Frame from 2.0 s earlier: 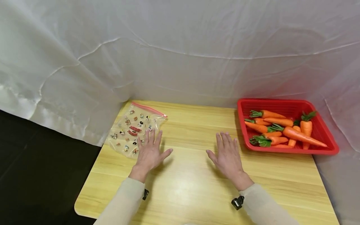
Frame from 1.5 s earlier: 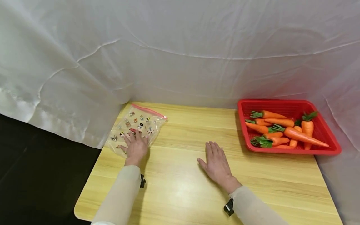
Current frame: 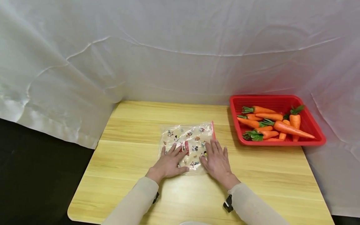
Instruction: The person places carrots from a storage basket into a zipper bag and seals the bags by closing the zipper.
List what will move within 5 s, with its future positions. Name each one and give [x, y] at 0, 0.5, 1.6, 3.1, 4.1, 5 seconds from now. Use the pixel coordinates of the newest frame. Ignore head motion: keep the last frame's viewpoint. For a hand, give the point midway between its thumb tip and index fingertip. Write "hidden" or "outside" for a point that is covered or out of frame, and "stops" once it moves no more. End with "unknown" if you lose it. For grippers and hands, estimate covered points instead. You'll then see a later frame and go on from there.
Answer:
clear cartoon-print zipper bag with pink zip: [188, 148] [185, 151] [181, 151] [175, 145] [179, 147] [182, 147]
left hand: [189, 159] [179, 158] [210, 152] [186, 138] [185, 137] [191, 141]
right hand: [205, 149] [206, 154] [220, 155] [203, 143] [212, 147] [214, 147]

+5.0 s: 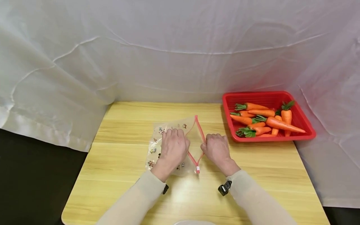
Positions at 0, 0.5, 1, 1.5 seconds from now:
clear cartoon-print zipper bag with pink zip: [175, 146] [174, 146] [170, 146] [168, 146]
right hand: [208, 146] [207, 144] [213, 137] [261, 121]

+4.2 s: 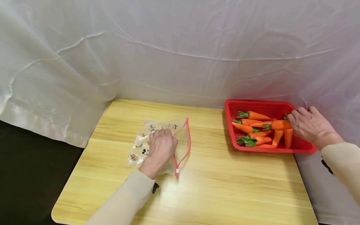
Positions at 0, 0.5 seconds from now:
long orange carrot with green stalks: [287, 124] [279, 116]
right hand: [296, 123] [286, 116]

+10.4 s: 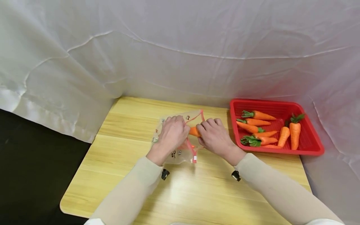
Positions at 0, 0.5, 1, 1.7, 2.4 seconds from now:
orange carrot with green leaves: [192, 131] [185, 136] [186, 140] hidden hidden
right hand: [201, 132] [206, 130] [209, 134] [209, 134] [252, 126]

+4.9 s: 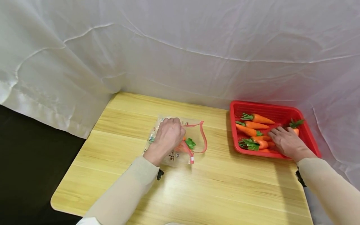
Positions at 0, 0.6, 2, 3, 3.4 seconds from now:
orange carrot with green leaves: [266, 144] [266, 144] [274, 134] [275, 128] [268, 124]
right hand: [270, 140] [270, 141] [278, 137] [287, 132] [277, 127]

